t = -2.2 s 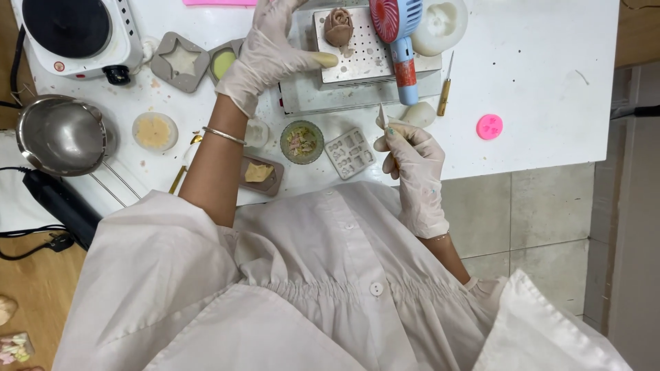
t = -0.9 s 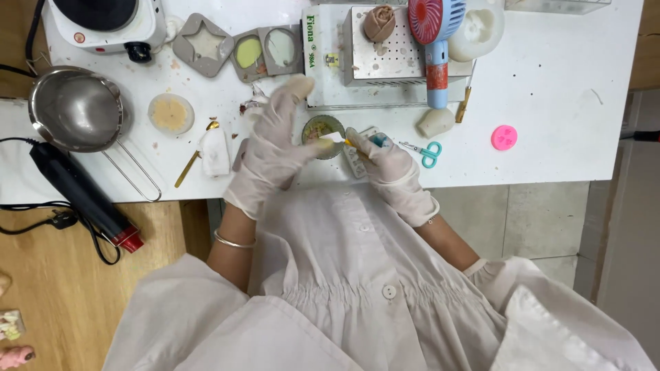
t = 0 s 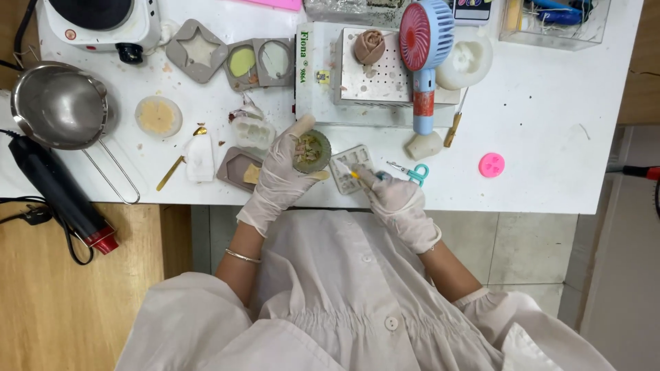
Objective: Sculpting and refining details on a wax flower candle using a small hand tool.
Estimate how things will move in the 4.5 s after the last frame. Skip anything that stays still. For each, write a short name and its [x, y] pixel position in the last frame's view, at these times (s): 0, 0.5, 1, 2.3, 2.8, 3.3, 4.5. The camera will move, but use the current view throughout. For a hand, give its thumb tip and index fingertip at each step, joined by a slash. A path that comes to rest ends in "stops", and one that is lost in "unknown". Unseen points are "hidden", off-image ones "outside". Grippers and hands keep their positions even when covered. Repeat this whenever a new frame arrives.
yellow-handled palette knife: [356, 175] [371, 147] [371, 129] [351, 147] [348, 94] [381, 71] [383, 65]
ribbed glass jar of wax scraps: [310, 151] [294, 152] [322, 154] [315, 161] [303, 130] [333, 57] [337, 60]
left hand: [328, 175]/[307, 121] [321, 184]/[282, 118] [343, 177]/[289, 122] [339, 175]/[272, 129] [320, 150]/[263, 77] [326, 79]/outside [322, 81]/outside
right hand: [367, 184]/[354, 164] [372, 160]/[375, 144] [387, 146]/[377, 121] [361, 169]/[361, 143] [349, 127]/[356, 102] [376, 91]/[380, 82] [371, 90]/[370, 84]

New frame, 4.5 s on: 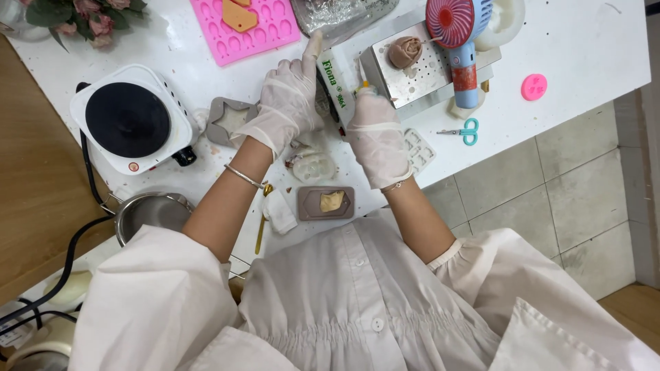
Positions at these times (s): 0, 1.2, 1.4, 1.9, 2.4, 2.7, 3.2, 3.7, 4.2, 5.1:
yellow-handled palette knife: [365, 82] [367, 112] [364, 112] [361, 107] [357, 107] [357, 106] [346, 108] [347, 110] [346, 125] [338, 115]
left hand: [316, 125]/[312, 33] [315, 124]/[318, 34] [319, 132]/[316, 36] [317, 130]/[315, 34] [318, 129]/[313, 34] [311, 128]/[311, 36] [303, 114]/[305, 33] stops
right hand: [365, 112]/[362, 107] [369, 124]/[365, 119] [366, 123]/[363, 120] [366, 118]/[363, 116] [361, 118]/[359, 121] [362, 118]/[357, 115] [352, 120]/[347, 114] [349, 123]/[347, 111] [346, 141]/[348, 131] [340, 128]/[343, 119]

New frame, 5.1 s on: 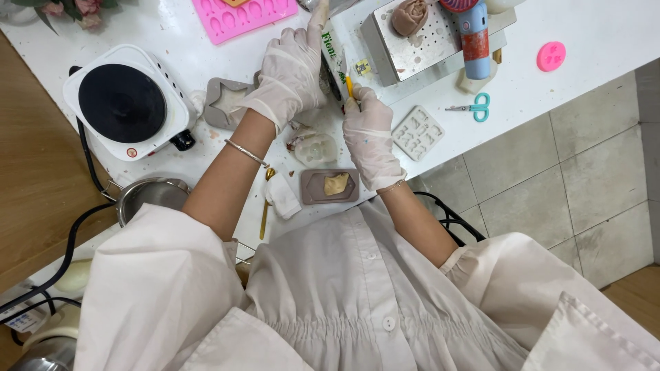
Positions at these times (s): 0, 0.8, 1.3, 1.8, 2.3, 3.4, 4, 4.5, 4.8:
yellow-handled palette knife: [349, 85] [328, 87] [363, 96] [353, 86] [361, 91] [356, 93] [352, 89] [339, 92] [358, 94]
left hand: [312, 91]/[316, 1] [323, 92]/[313, 0] [323, 104]/[321, 1] [316, 103]/[320, 10] [322, 108]/[320, 10] [319, 91]/[326, 4] [323, 107]/[324, 10] stops
right hand: [351, 98]/[353, 89] [333, 100]/[332, 88] [366, 110]/[371, 97] [355, 98]/[355, 86] [366, 106]/[366, 93] [360, 106]/[359, 106] [359, 103]/[355, 92] [342, 100]/[341, 95] [361, 107]/[361, 93]

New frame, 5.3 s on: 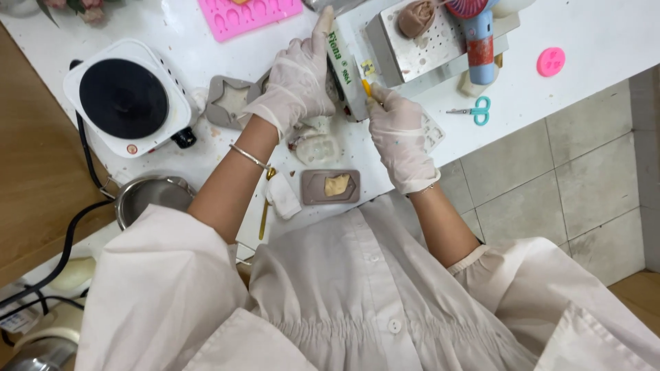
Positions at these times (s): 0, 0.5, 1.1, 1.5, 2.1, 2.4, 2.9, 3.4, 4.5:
yellow-handled palette knife: [367, 87] [353, 79] [345, 76] [348, 95] [385, 110] [382, 97] [377, 91] [375, 95] [346, 99]
ribbed glass jar of wax scraps: [331, 89] [328, 82] [326, 81] [329, 79] [333, 99] [331, 98] [330, 101] [326, 101] [322, 101]
left hand: [327, 103]/[320, 6] [327, 99]/outside [322, 93]/outside [323, 92]/outside [333, 126]/[326, 24] [332, 123]/[326, 23] [330, 124]/[325, 22] [326, 124]/[319, 24] [324, 125]/[314, 23]
right hand: [369, 101]/[369, 89] [358, 97]/[358, 97] [353, 88]/[353, 88] [352, 103]/[351, 94] [386, 119]/[383, 118] [386, 107]/[382, 105] [379, 103]/[377, 101] [382, 105]/[378, 109] [354, 108]/[351, 110]

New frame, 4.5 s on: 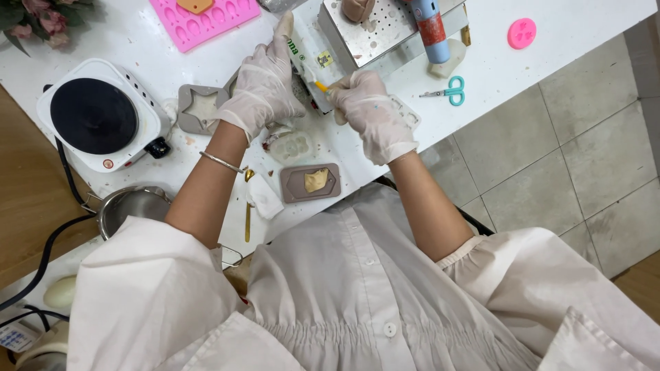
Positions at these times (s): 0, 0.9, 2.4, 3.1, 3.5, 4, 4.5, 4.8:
yellow-handled palette knife: [322, 87] [346, 80] [343, 47] [342, 54] [353, 71] [342, 53] stops
left hand: [304, 116]/[282, 11] [306, 116]/[288, 10] [305, 102]/outside [306, 105]/outside [311, 104]/outside [311, 105]/outside [316, 108]/outside [317, 109]/outside
right hand: [331, 94]/[329, 97] [351, 91]/[349, 95] [344, 76]/[343, 71] [347, 64]/[347, 76] [352, 84]/[360, 85] [347, 78]/[347, 78] [351, 82]/[350, 79] [343, 90]/[346, 87]

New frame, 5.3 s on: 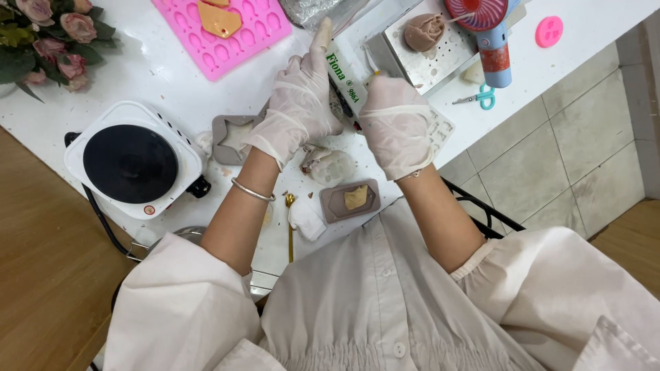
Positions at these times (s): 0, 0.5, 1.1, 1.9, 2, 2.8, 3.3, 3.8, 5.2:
yellow-handled palette knife: [375, 72] [374, 67] [357, 116] [373, 71] [371, 70] [357, 110] [371, 106] [368, 80] [372, 74]
right hand: [377, 97]/[377, 93] [375, 95]/[384, 64] [369, 121]/[361, 130] [377, 91]/[377, 88] [374, 92]/[373, 92] [360, 130]/[364, 105] [379, 127]/[379, 100] [375, 114]/[375, 100] [373, 105]/[376, 89]

